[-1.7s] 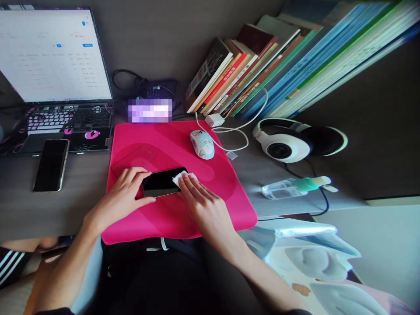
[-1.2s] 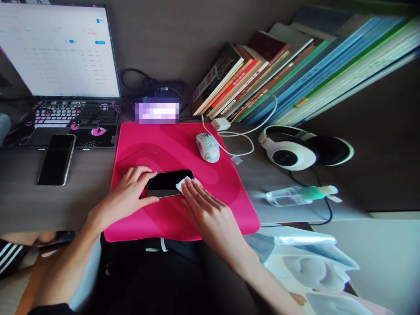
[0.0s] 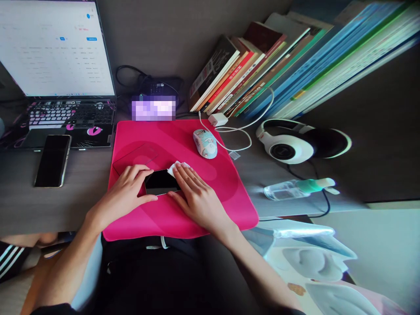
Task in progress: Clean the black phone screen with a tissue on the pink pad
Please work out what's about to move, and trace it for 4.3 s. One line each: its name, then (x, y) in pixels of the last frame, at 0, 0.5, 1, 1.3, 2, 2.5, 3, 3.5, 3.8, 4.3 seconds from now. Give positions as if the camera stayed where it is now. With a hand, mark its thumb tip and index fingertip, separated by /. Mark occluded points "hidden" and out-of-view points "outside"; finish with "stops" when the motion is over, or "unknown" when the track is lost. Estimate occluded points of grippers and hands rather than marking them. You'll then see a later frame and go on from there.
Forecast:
white tissue: (175, 168) (176, 177) (168, 171) (167, 176) (159, 171) (159, 181) (157, 179) (156, 178) (153, 173) (152, 174)
right hand: (171, 192)/(171, 166) (177, 197)/(173, 176) (162, 196)/(165, 170) (162, 204)/(164, 176) (151, 200)/(156, 172) (151, 215)/(157, 184) (152, 210)/(154, 181) (150, 209)/(153, 180) (146, 203)/(150, 174) (147, 204)/(149, 175)

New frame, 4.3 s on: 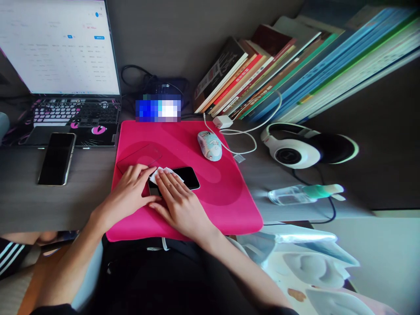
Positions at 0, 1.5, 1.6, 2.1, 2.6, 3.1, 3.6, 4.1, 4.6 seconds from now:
white tissue: (157, 174) (158, 175) (158, 172) (150, 183) (172, 185) (180, 170) (185, 184) (179, 168) (183, 174)
left hand: (157, 195)/(160, 168) (151, 194)/(161, 163) (147, 192)/(161, 162) (152, 193)/(161, 166) (158, 197)/(161, 172) stops
right hand: (151, 204)/(153, 176) (142, 212)/(146, 183) (139, 206)/(144, 178) (150, 220)/(146, 189) (177, 212)/(170, 187) (180, 193)/(177, 168) (184, 217)/(186, 185) (176, 192)/(176, 164) (178, 206)/(181, 172)

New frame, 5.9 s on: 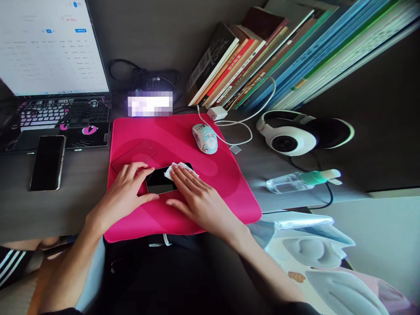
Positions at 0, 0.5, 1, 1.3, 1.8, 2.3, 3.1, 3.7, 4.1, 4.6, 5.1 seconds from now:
white tissue: (171, 170) (170, 165) (170, 165) (170, 165) (170, 165) (170, 166) (170, 166) (171, 182) (162, 170) (160, 183) (155, 172)
right hand: (168, 201)/(169, 171) (167, 192)/(165, 166) (167, 192)/(166, 166) (167, 192)/(166, 167) (167, 192)/(165, 165) (167, 192)/(165, 166) (167, 192)/(164, 166) (166, 210)/(167, 185) (157, 198)/(160, 172) (154, 218)/(157, 185) (151, 200)/(152, 175)

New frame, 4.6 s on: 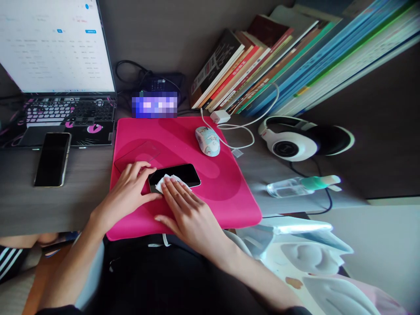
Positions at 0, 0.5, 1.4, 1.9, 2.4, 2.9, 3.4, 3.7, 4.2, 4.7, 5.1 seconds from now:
white tissue: (163, 183) (158, 172) (158, 168) (150, 182) (165, 183) (180, 166) (185, 169) (184, 167) stops
left hand: (158, 195)/(158, 171) (155, 195)/(160, 170) (149, 192)/(159, 164) (153, 190)/(160, 164) (158, 195)/(160, 169) (156, 192)/(159, 167) (157, 190)/(157, 166) (157, 191)/(159, 167) (160, 192)/(161, 167) stops
right hand: (156, 217)/(160, 185) (154, 199)/(155, 175) (145, 200)/(148, 174) (151, 215)/(144, 186) (170, 208)/(160, 185) (177, 188)/(174, 167) (174, 199)/(180, 169) (181, 188)/(180, 165) (180, 187)/(180, 163) (182, 186)/(183, 163) (182, 185)/(181, 164)

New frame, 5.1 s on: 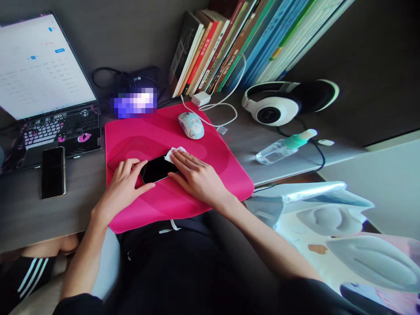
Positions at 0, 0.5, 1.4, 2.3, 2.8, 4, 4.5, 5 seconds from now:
right hand: (170, 173)/(166, 154) (173, 170)/(169, 162) (176, 168)/(171, 166) (171, 171)/(166, 154) stops

